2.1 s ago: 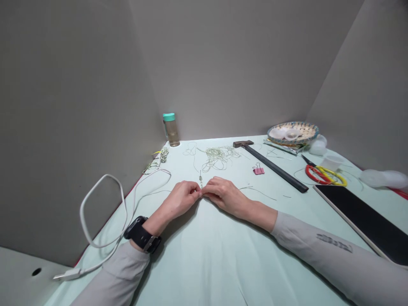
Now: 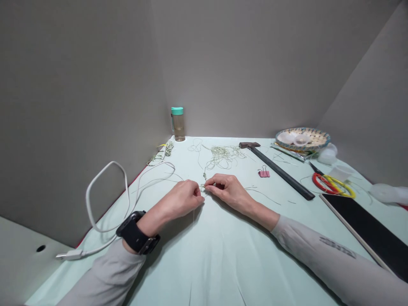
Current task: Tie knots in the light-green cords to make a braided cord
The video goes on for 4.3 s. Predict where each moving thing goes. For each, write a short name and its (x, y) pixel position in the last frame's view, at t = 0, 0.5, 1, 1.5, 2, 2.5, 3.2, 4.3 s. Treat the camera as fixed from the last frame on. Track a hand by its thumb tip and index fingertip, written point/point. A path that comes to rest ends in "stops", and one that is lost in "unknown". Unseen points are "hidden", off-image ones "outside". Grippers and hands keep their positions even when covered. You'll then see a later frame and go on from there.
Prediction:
left hand: (205, 197)/(199, 200) (209, 199)/(202, 204) (210, 191)/(202, 199) (200, 148)/(197, 145) (213, 185)/(213, 176) (210, 183)/(210, 177) (211, 183)/(210, 179) (209, 186)/(204, 187)

